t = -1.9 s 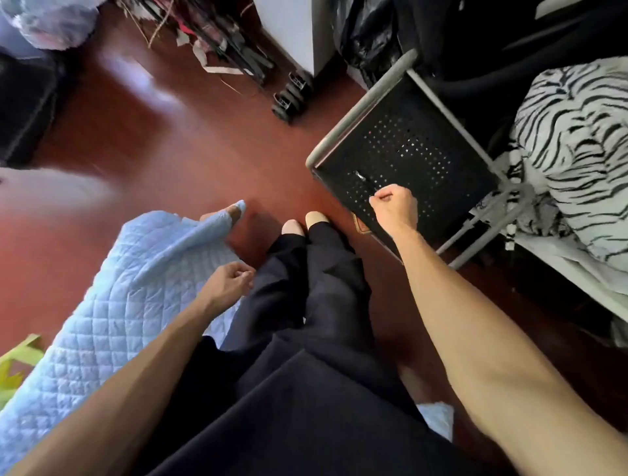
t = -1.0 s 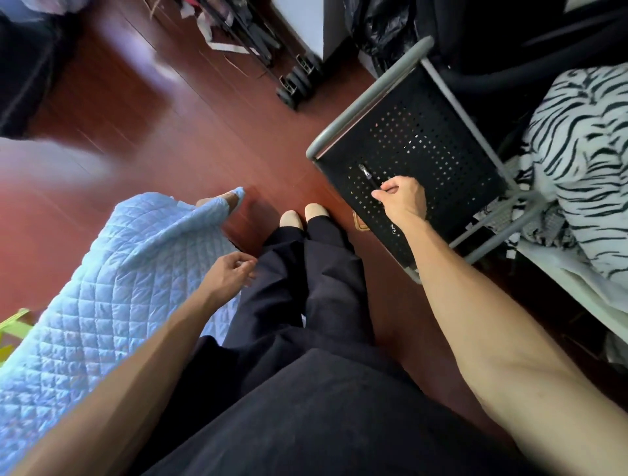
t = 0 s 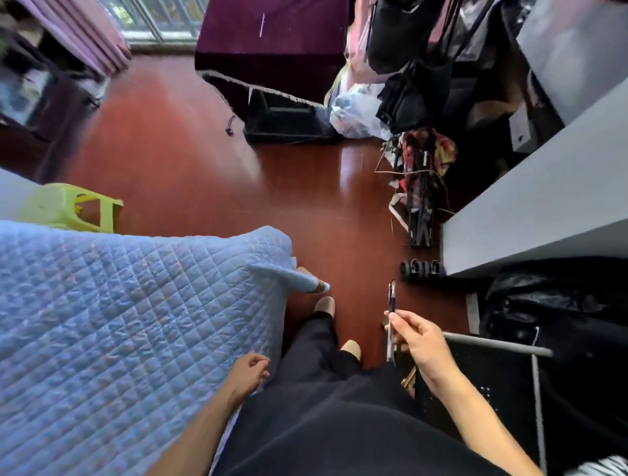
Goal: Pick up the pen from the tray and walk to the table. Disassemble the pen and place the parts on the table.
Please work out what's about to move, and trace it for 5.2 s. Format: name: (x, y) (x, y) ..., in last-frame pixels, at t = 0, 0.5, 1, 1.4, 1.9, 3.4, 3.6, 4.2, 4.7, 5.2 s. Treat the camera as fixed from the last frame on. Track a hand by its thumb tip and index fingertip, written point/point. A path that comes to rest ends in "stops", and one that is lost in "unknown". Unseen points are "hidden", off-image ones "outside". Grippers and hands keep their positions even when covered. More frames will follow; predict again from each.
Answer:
pen barrel with black grip: (391, 322) (381, 209) (358, 108) (312, 46) (281, 0) outside outside (265, 19) (265, 15) (265, 10)
clear pen cap with black clip: (392, 292) (386, 181) (355, 86) (305, 27) outside outside outside (268, 17) (271, 10) hidden
left hand: (262, 368)/(266, 375) (266, 268)/(265, 270) (268, 165)/(274, 166) (250, 173)/(250, 174) (217, 78)/(222, 77) outside outside (264, 19)/(265, 14) (265, 11)/(267, 15) (265, 9)/(268, 12)
right hand: (390, 318)/(385, 318) (381, 205)/(375, 205) (357, 106)/(353, 107) (311, 43)/(308, 47) outside/(276, 2) outside outside (271, 22)/(268, 22) (269, 12)/(266, 13) (269, 9)/(266, 14)

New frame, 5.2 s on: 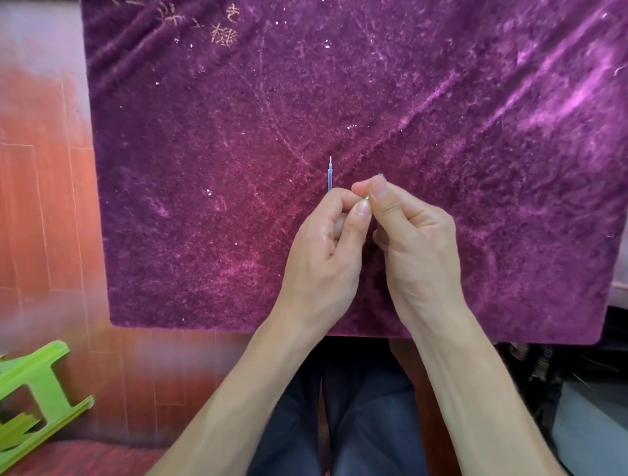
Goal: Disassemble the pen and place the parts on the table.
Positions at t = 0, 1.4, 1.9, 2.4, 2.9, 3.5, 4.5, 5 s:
pen barrel with black grip: (363, 204) (344, 147) (347, 143) (350, 157) (361, 174) (375, 196) (388, 196) (390, 198)
small metal pen tip cone: (367, 199) (345, 137) (349, 132) (353, 144) hidden hidden (397, 175) (395, 182)
left hand: (363, 205)/(374, 219) (341, 152)/(372, 149) (346, 146)/(373, 143) (348, 160)/(361, 153) (368, 199)/(376, 198) (371, 209)/(376, 204) (376, 200)/(398, 206) (378, 196)/(405, 201)
right hand: (376, 185)/(354, 193) (398, 56)/(394, 72) (403, 60)/(397, 77) (438, 86)/(428, 87) (377, 184)/(369, 187) (383, 174)/(371, 182) (407, 181)/(397, 189) (407, 173)/(395, 176)

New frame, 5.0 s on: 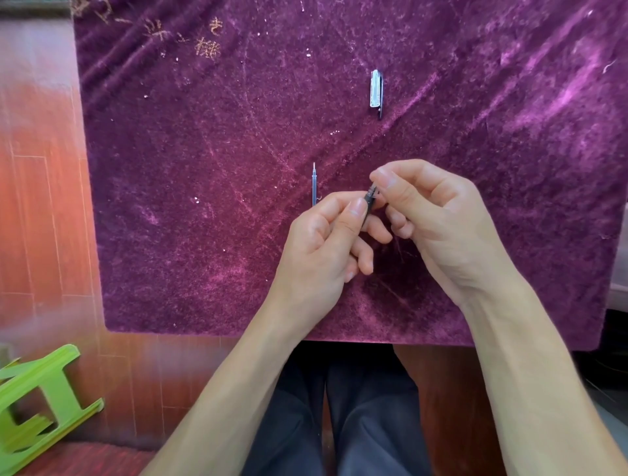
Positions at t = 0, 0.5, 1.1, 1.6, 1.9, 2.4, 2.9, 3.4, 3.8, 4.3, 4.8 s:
pen barrel with black grip: (368, 203) (366, 199) (352, 197) (349, 197) (341, 180) (321, 152) (319, 150) (326, 164) (344, 211) (346, 217) (344, 219)
small metal pen tip cone: (373, 187) (371, 184) (361, 176) (370, 162) (372, 137) (349, 79) (351, 86) stops
thin ink cartridge: hidden hidden hidden (358, 174) (347, 158) (325, 124) (322, 123) (330, 134) (352, 190) (354, 197) (366, 170)
left hand: (356, 202)/(383, 206) (355, 198)/(382, 201) (337, 198)/(365, 198) (335, 199)/(360, 200) (326, 185)/(350, 187) (308, 157)/(332, 158) (305, 154)/(329, 155) (311, 168)/(335, 169) (332, 215)/(356, 218) (334, 221)/(356, 224) (331, 222)/(353, 224)
right hand: (383, 178)/(373, 182) (378, 178)/(372, 181) (369, 173)/(361, 177) (381, 164)/(370, 161) (382, 141)/(378, 135) (350, 74)/(352, 69) (350, 82)/(356, 75) (381, 121)/(366, 127) (360, 200)/(350, 197) (360, 198)/(348, 197) (381, 139)/(374, 148)

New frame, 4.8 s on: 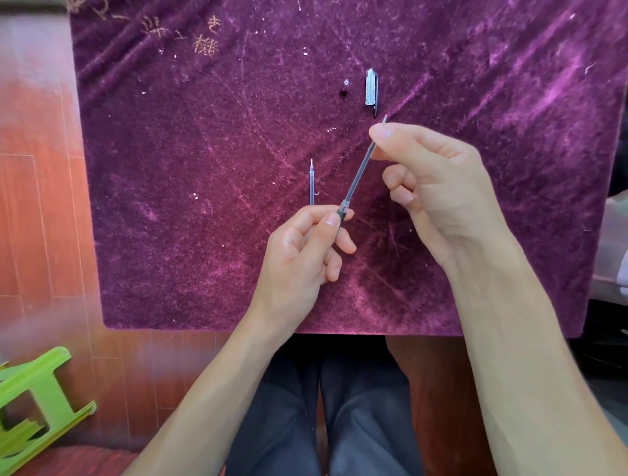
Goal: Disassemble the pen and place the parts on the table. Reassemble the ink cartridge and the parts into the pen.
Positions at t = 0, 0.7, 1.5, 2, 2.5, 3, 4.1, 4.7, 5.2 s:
pen barrel with black grip: (341, 213) (345, 201) (358, 199) (359, 198) (293, 198) (260, 193) (314, 196) (346, 196) (353, 198)
thin ink cartridge: (363, 165) (420, 162) (433, 201) stops
thin ink cartridge: (312, 184) (312, 184) (312, 184) (312, 184) (312, 184) (310, 213) (369, 167) (405, 162) (407, 161)
left hand: (329, 216)/(351, 218) (332, 207)/(352, 207) (346, 204)/(365, 204) (346, 203)/(364, 204) (280, 203)/(300, 201) (247, 200)/(271, 196) (302, 201)/(321, 200) (334, 201)/(350, 202) (340, 203)/(357, 204)
right hand: (377, 136)/(371, 144) (444, 111)/(438, 118) (434, 153)/(438, 151) (435, 153)/(440, 150) (324, 157)/(331, 173) (297, 161)/(317, 173) (421, 124)/(407, 142) (464, 128)/(449, 147) (463, 128)/(449, 146)

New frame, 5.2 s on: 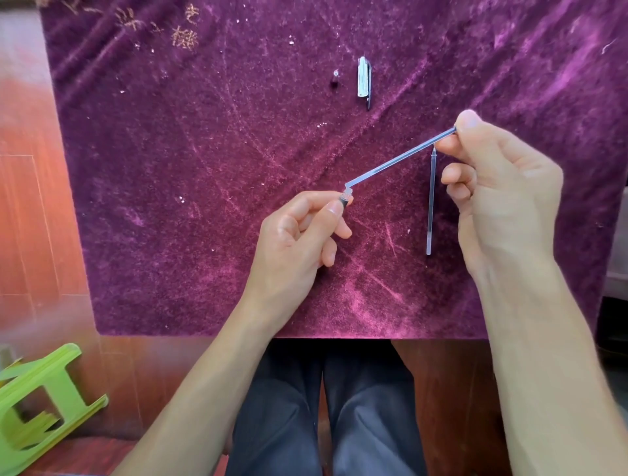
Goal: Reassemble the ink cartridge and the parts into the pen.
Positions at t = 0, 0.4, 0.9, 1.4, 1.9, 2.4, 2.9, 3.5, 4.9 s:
pen barrel with black grip: (344, 198) (344, 195) (350, 203) (339, 197) (333, 196) (334, 192) (309, 170) (281, 154) (333, 201)
small metal pen tip cone: (336, 75) (336, 75) (336, 75) (336, 75) (336, 75) (336, 75) (336, 75) (334, 76) (341, 179)
thin ink cartridge: (402, 157) (404, 156) (406, 148) (364, 158) (342, 179) (342, 179) (311, 149) (280, 129) (335, 189)
left hand: (331, 205)/(349, 205) (330, 201)/(348, 201) (337, 210)/(351, 210) (327, 204)/(343, 202) (322, 200)/(338, 199) (323, 199)/(340, 196) (297, 178)/(316, 177) (269, 161)/(290, 159) (320, 206)/(337, 206)
right hand: (463, 119)/(447, 141) (465, 118)/(450, 137) (454, 108)/(444, 113) (391, 131)/(382, 135) (358, 171)/(351, 169) (353, 184)/(345, 178) (361, 115)/(354, 112) (330, 68)/(338, 65) (348, 179)/(338, 182)

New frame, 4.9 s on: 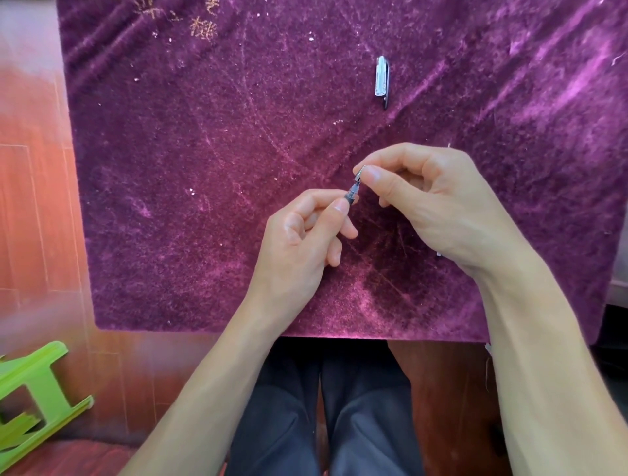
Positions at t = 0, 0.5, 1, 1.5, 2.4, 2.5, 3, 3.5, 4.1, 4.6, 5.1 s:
pen barrel with black grip: (350, 197) (357, 206) (358, 208) (341, 235) (357, 196) (349, 211) (354, 209) (359, 186) (353, 184) (332, 174) (324, 159)
small metal pen tip cone: (359, 176) (368, 186) (368, 187) (360, 188) (362, 184) (362, 174) (366, 176) hidden hidden (336, 156) (328, 138)
left hand: (338, 202)/(355, 202) (342, 212)/(362, 212) (344, 210)/(366, 212) (337, 213)/(371, 217) (343, 200)/(363, 205) (339, 197)/(369, 203) (341, 198)/(370, 221) (346, 196)/(360, 202) (341, 190)/(355, 197) (323, 183)/(336, 178) (316, 166)/(325, 164)
right hand: (367, 175)/(357, 178) (377, 187)/(364, 190) (376, 189)/(360, 193) (367, 189)/(348, 193) (371, 174)/(354, 178) (373, 174)/(352, 173) (373, 176)/(348, 173) (375, 172)/(356, 170) (369, 161)/(349, 164) (388, 89)/(384, 86) (372, 66)/(383, 48)

